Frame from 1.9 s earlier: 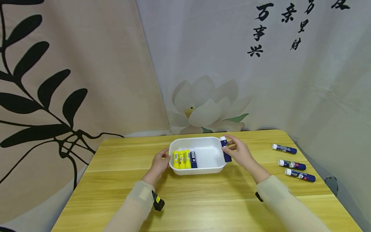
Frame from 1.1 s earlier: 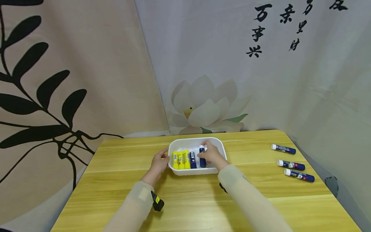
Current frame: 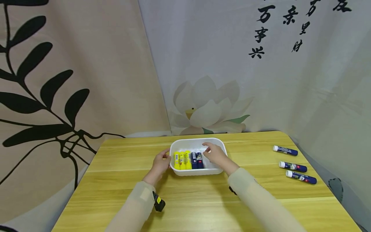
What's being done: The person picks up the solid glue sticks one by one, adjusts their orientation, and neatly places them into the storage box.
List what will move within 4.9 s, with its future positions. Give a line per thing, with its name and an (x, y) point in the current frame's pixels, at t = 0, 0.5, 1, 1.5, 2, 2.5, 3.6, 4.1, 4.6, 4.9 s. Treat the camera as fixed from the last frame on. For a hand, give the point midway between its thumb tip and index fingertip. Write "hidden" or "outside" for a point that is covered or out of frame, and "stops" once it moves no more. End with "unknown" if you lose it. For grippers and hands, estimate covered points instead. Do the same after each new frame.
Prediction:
navy glue stick with white end: (301, 177) (301, 177) (301, 177) (300, 177) (290, 170) (258, 156) (213, 151) (206, 159) stops
right hand: (199, 148) (233, 151) (277, 167) (287, 175) (280, 166) (251, 150) (208, 145) (201, 153) (200, 150) (203, 145)

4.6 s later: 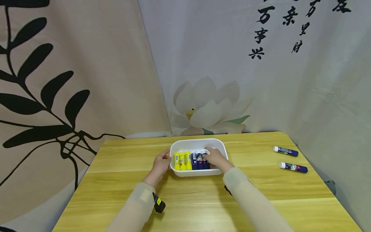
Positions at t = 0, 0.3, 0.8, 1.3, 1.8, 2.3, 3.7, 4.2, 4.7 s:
navy glue stick with white end: (294, 168) (294, 168) (294, 168) (294, 168) (293, 167) (279, 157) (225, 150) (212, 158) (211, 160)
right hand: (200, 151) (203, 145) (233, 151) (270, 157) (282, 165) (270, 153) (220, 144) (205, 152) (204, 154)

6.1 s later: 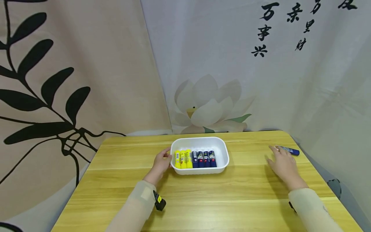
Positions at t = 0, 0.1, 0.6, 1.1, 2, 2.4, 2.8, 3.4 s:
navy glue stick with white end: (288, 150) (288, 150) (286, 150) (285, 153) (264, 145) (253, 148) (247, 151) (223, 150)
right hand: (264, 152) (268, 150) (275, 148) (277, 150) (257, 142) (248, 143) (244, 144) (218, 144)

